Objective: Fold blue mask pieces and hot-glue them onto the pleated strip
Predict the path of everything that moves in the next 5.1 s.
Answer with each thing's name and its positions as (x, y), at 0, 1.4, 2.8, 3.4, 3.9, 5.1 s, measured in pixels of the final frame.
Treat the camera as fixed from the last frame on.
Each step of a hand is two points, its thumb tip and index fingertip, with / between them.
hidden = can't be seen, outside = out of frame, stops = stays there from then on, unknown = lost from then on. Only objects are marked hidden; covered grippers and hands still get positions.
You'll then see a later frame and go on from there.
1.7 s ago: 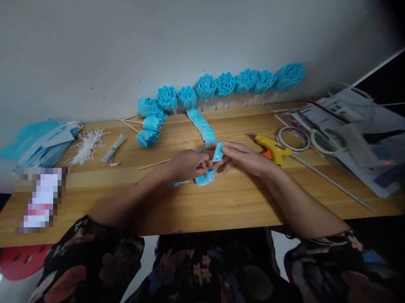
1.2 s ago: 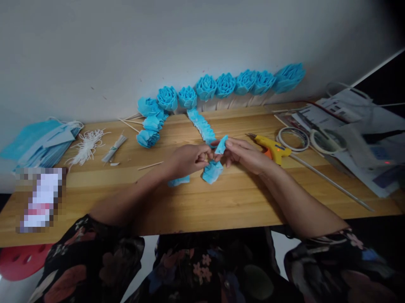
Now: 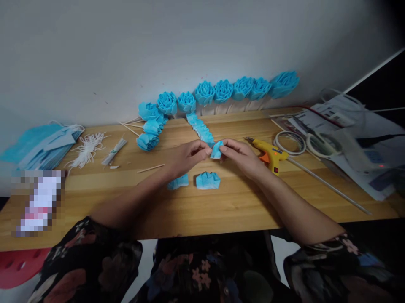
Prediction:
small folded blue mask piece: (216, 151) (214, 144) (213, 145) (212, 150) (198, 139) (199, 144)
left hand: (211, 151)/(208, 156) (207, 157)/(208, 131) (206, 148)/(203, 153) (206, 151)/(203, 154) (198, 140)/(193, 144) (196, 145)/(190, 149)
right hand: (218, 148)/(218, 153) (220, 144)/(217, 137) (221, 144)/(219, 134) (221, 150)/(218, 141) (278, 160)/(278, 161) (257, 163)/(258, 165)

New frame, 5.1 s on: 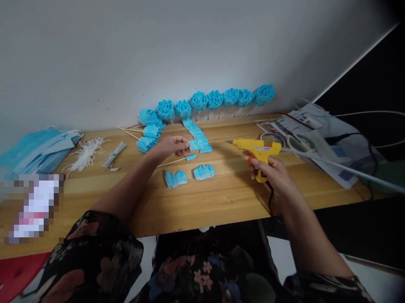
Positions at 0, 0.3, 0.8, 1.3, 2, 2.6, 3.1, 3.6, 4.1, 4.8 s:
small folded blue mask piece: (196, 145) (193, 142) (193, 141) (194, 141) (193, 141) (194, 141) (193, 141) (192, 141) (203, 149) (219, 154)
yellow hot glue gun: (258, 151) (240, 154) (227, 154) (227, 155) (233, 155) (237, 155) (238, 156) (257, 152) (259, 150) (264, 149)
left hand: (192, 146)/(188, 149) (191, 143)/(186, 147) (190, 142)/(188, 146) (190, 143)/(188, 147) (189, 143)/(188, 147) (189, 142)/(188, 147) (190, 143)/(187, 146) (190, 142)/(187, 146) (198, 148)/(195, 153) (201, 145)/(206, 146)
right hand: (247, 159)/(247, 162) (231, 162)/(232, 165) (220, 160)/(230, 172) (221, 160)/(230, 172) (226, 161)/(234, 171) (228, 160)/(235, 170) (230, 161)/(235, 166) (249, 153)/(257, 168) (255, 148)/(257, 152) (223, 149)/(224, 154)

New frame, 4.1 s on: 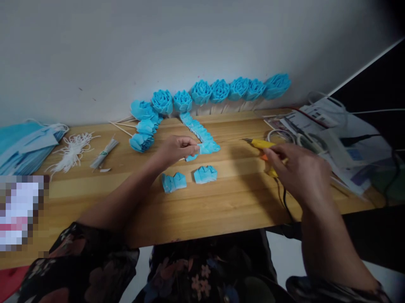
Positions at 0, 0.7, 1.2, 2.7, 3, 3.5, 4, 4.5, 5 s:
small folded blue mask piece: (204, 149) (222, 155) (217, 153) stops
left hand: (199, 149)/(196, 154) (202, 145)/(208, 146) (198, 149)/(205, 150) (203, 155)/(205, 156) (205, 154)/(206, 156) (204, 155)/(205, 156) (202, 152)/(210, 155) (204, 154)/(208, 157) (205, 155)/(208, 156)
right hand: (265, 150)/(265, 154) (227, 151)/(228, 154) (224, 150)/(222, 154) (227, 150)/(214, 150) (224, 152)/(214, 153) (231, 146)/(218, 147) (225, 150)/(215, 152) stops

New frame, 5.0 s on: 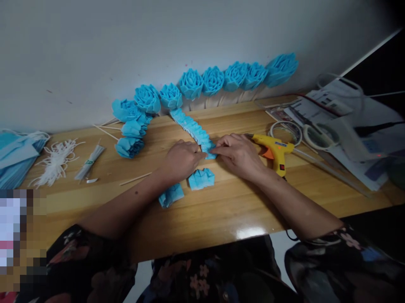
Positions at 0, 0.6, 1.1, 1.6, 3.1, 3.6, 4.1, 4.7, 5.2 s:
right hand: (221, 150)/(210, 154) (226, 144)/(216, 146) (225, 145)/(214, 146) (225, 145)/(213, 145) (231, 145)/(218, 149) (224, 146)/(212, 149) (226, 144)/(214, 146) (221, 149)/(209, 151) (224, 146)/(213, 149)

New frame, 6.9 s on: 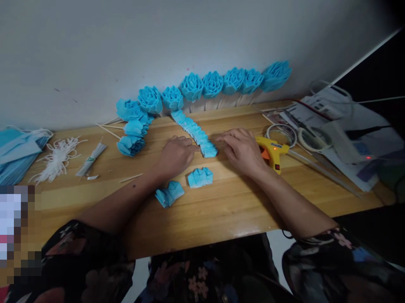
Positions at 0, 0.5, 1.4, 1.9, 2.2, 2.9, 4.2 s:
left hand: (192, 151)/(198, 152) (189, 150)/(196, 151) (192, 153)/(199, 155) (192, 154)/(198, 157) (192, 154)/(198, 157) (196, 156)/(202, 161) (196, 160)/(200, 165)
right hand: (228, 145)/(214, 142) (223, 147)/(214, 147) (216, 153)/(205, 155) (219, 149)/(208, 152) (217, 152)/(207, 154) (220, 150)/(209, 154) (219, 146)/(219, 149)

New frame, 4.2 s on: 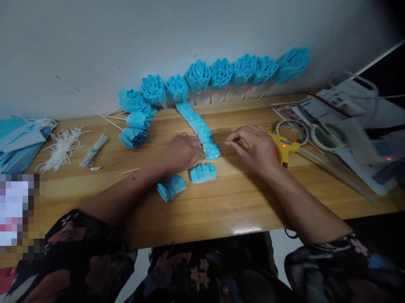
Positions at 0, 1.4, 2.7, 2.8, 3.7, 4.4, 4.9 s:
left hand: (200, 155)/(204, 160) (170, 122)/(182, 121) (193, 152)/(203, 152) (194, 152)/(202, 152) (196, 155)/(196, 161) unknown
right hand: (224, 141)/(224, 144) (224, 146)/(228, 153) (225, 149)/(212, 153) (223, 150)/(211, 154) (191, 106)/(192, 108) stops

